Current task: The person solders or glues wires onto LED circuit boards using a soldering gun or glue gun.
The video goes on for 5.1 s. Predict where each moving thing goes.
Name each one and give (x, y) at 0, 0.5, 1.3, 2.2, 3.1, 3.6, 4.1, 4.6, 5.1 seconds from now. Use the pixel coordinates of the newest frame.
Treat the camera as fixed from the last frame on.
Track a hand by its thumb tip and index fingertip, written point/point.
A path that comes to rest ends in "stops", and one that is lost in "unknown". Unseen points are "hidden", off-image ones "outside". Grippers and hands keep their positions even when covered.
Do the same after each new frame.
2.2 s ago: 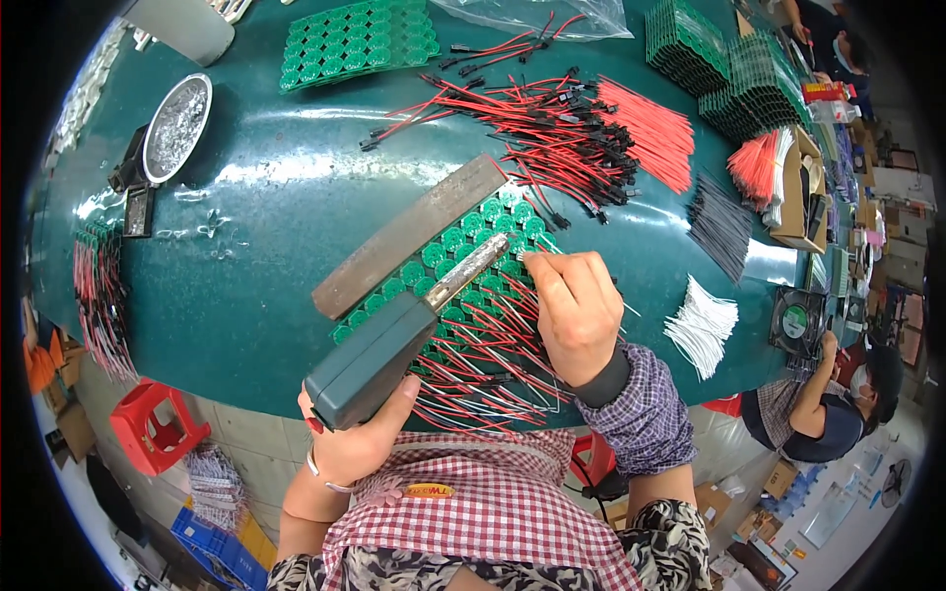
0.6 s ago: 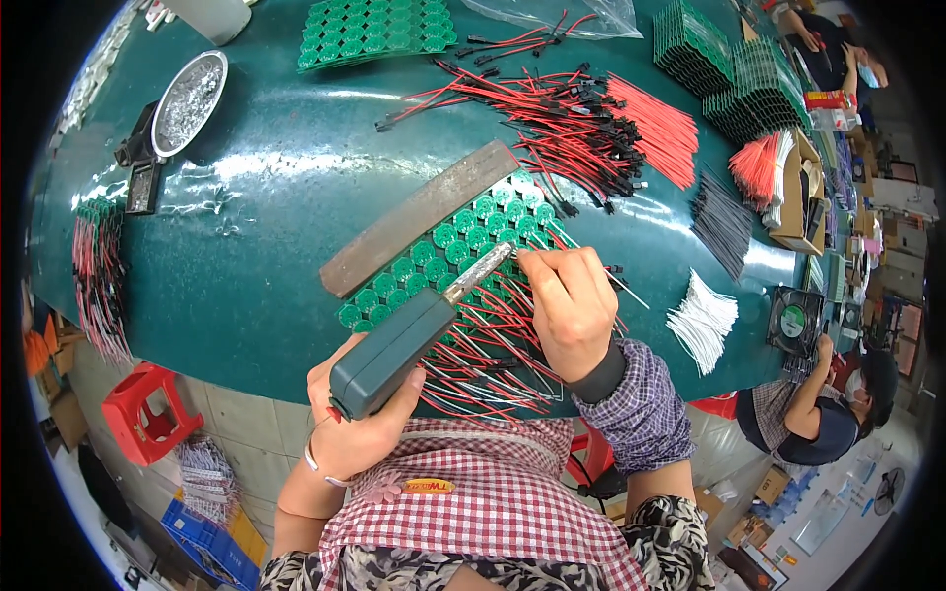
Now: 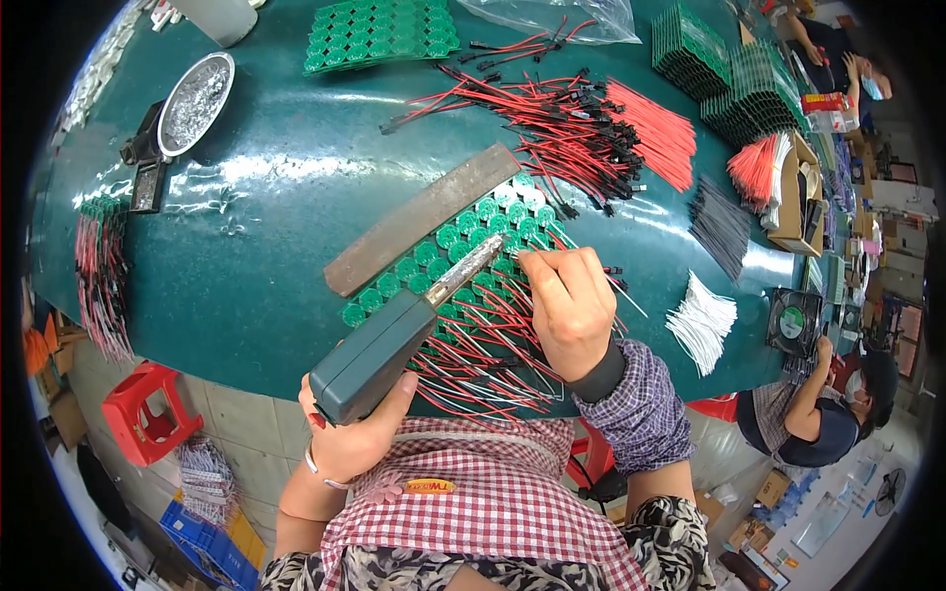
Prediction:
dark green soldering gun: (392, 338) (382, 346) (389, 354) (367, 365) (360, 376) (349, 374) (359, 381) (359, 393) (346, 387)
small bunch of white wires: (562, 272) (549, 281) (548, 283) (532, 294) (527, 293) (526, 292) (502, 300) (492, 298) (486, 295)
left hand: (410, 379)/(398, 355) (402, 383)/(388, 358) (403, 391)/(395, 370) (387, 400)/(372, 378) (382, 408)/(369, 387) (374, 407)/(359, 387) (377, 412)/(364, 392) (378, 423)/(370, 407) (375, 418)/(357, 388)
right hand: (540, 274)/(529, 254) (528, 285)/(517, 268) (523, 283)/(512, 266) (507, 296)/(496, 280) (508, 295)/(492, 277) (511, 298)/(503, 282) (486, 302)/(478, 291) (486, 300)/(479, 292) (491, 306)/(482, 288)

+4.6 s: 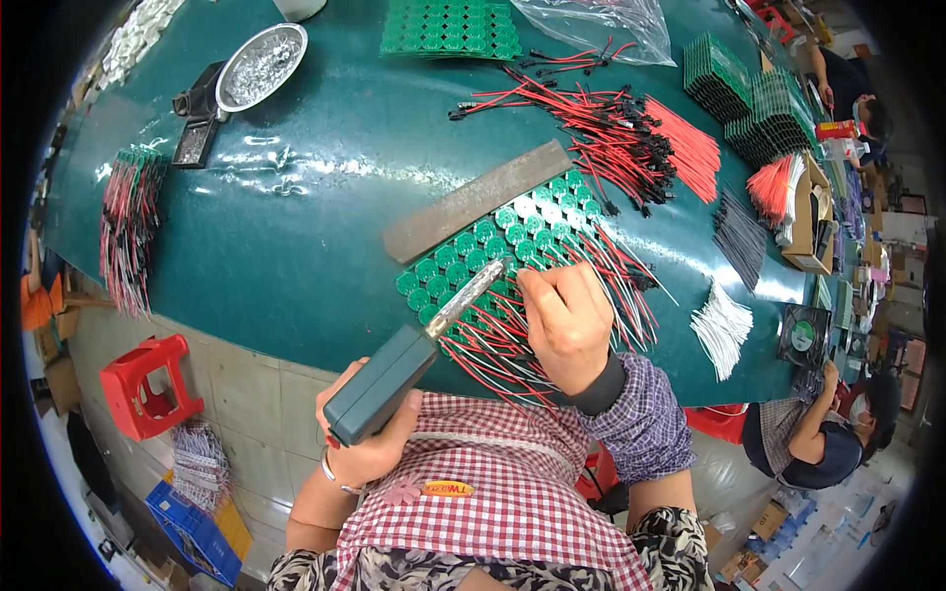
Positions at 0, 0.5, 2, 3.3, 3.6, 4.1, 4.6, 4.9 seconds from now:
dark green soldering gun: (396, 368) (383, 361) (428, 344) (373, 350) (385, 367) (392, 370) (369, 378) (363, 378)
small bunch of white wires: hidden hidden (715, 298) (567, 299) (525, 294) (523, 296) (516, 295) (506, 298)
left hand: (412, 401)/(406, 383) (408, 396)/(395, 362) (442, 383)/(427, 366) (400, 387)/(383, 366) (398, 395)/(387, 376) (398, 399)/(392, 383) (388, 402)/(378, 382) (386, 403)/(376, 383)
right hand: (532, 286)/(529, 274) (536, 291)/(532, 272) (723, 308)/(724, 308) (544, 303)/(537, 288) (522, 307)/(515, 289) (524, 310)/(514, 290) (523, 310)/(513, 289) (513, 314)/(508, 294)

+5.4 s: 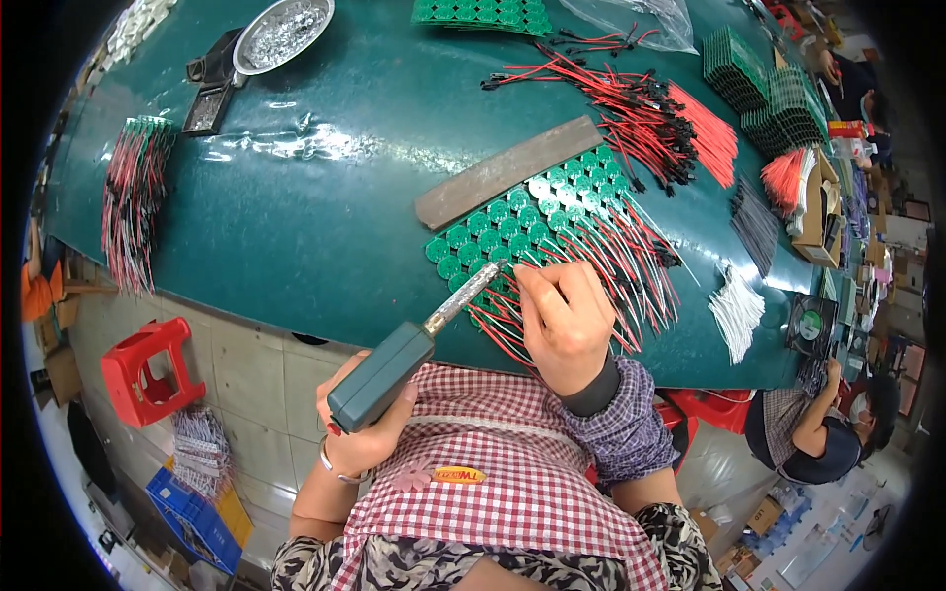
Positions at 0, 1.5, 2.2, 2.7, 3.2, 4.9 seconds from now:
dark green soldering gun: (395, 363) (347, 331) (341, 354) (370, 377) (385, 374) (344, 365)
short white wire: hidden (726, 278) (693, 264) (493, 283) (492, 283) hidden
left hand: (407, 391)/(401, 371) (376, 367)/(357, 329) (376, 381)/(349, 347) (394, 402)/(382, 385) (399, 400)/(392, 383) (378, 389)/(358, 359)
right hand: (528, 288)/(526, 269) (722, 290)/(727, 284) (696, 277)/(702, 269) (507, 288)/(510, 282) (510, 287)/(507, 283) (638, 280)/(646, 274)

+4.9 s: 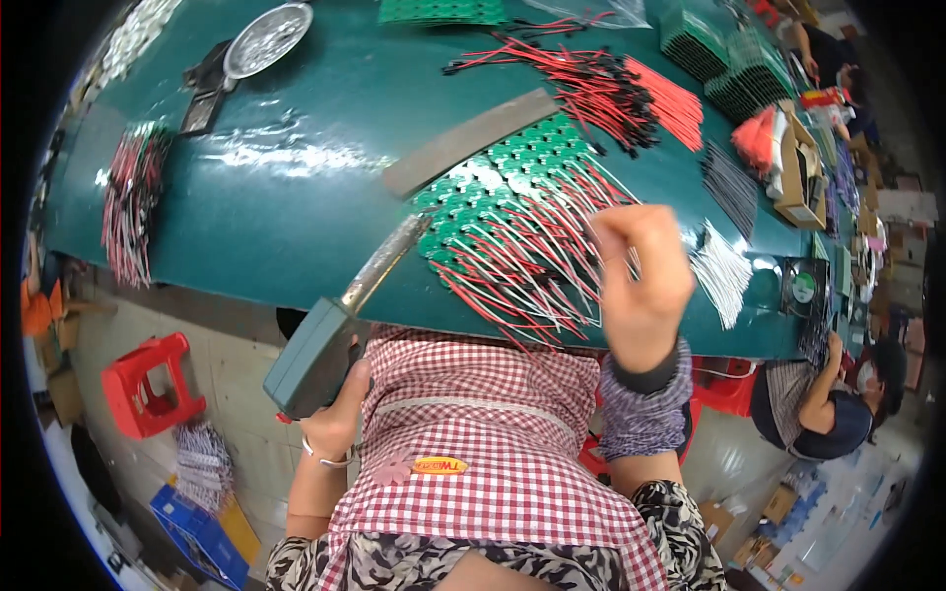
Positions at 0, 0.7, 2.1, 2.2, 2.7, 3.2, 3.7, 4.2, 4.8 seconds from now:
dark green soldering gun: (324, 341) (355, 359) (308, 288) (310, 280) (324, 256) (332, 219) (332, 220) (289, 240) (295, 224)
left hand: (358, 366)/(337, 335) (371, 383)/(359, 368) (351, 326)/(322, 283) (354, 318)/(325, 275) (368, 297)/(336, 257) (384, 264)/(350, 217) (387, 268)/(348, 218) (360, 275)/(331, 236) (339, 276)/(314, 236)
right hand: (603, 230)/(608, 220) (462, 262)/(460, 258) (672, 226)/(677, 217) (719, 201)/(720, 194) (715, 184)/(716, 179) (763, 178)/(770, 133) (810, 285)/(860, 263) (812, 438)/(828, 436) (763, 245)/(778, 160)

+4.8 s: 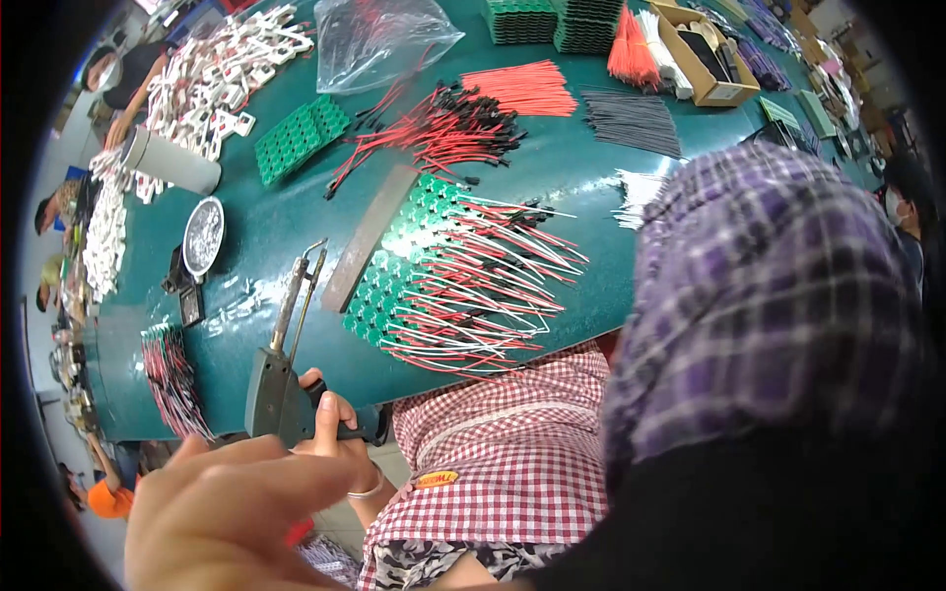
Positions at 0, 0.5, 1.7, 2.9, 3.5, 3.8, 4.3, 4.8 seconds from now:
dark green soldering gun: (275, 377) (285, 383) (180, 326) (310, 290) (388, 300) (393, 297) (365, 321) (369, 316)
small bunch of dark gray wires: hidden hidden (607, 125) (493, 203) (502, 212) stops
left hand: (319, 397)/(292, 378) (337, 413)/(289, 390) (231, 353)/(193, 325) (346, 321)/(316, 291) (407, 327)/(393, 313) (408, 326)/(395, 311) (393, 340)/(379, 324) (395, 341)/(378, 327)
right hand: (402, 299)/(336, 245) (711, 284)/(676, 251) (615, 126)/(613, 120) (488, 216)/(470, 199) (488, 225)/(469, 208) stops

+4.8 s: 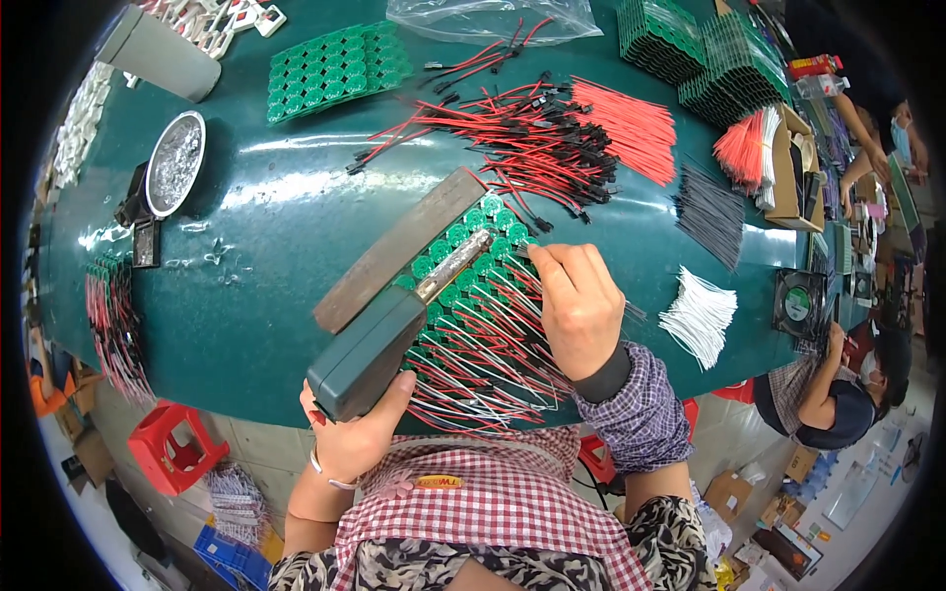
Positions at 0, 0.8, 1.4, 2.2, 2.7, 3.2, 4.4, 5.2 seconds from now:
dark green soldering gun: (381, 337) (395, 344) (406, 346) (382, 351) (385, 362) (384, 367) (375, 383) (374, 383)
small bunch of dark gray wires: (571, 273) (557, 281) (555, 281) (556, 283) (542, 296) hidden (522, 310) (521, 309)
left hand: (407, 378)/(388, 354) (412, 384)/(399, 362) (417, 383)/(407, 365) (405, 389)/(392, 368) (402, 399)/(387, 376) (400, 403)/(391, 383) (392, 414)/(378, 394) (392, 416)/(379, 395)
right hand: (546, 276)/(540, 247) (533, 288)/(520, 263) (532, 290)/(520, 264) (535, 290)/(521, 263) (520, 304)/(505, 278) unknown

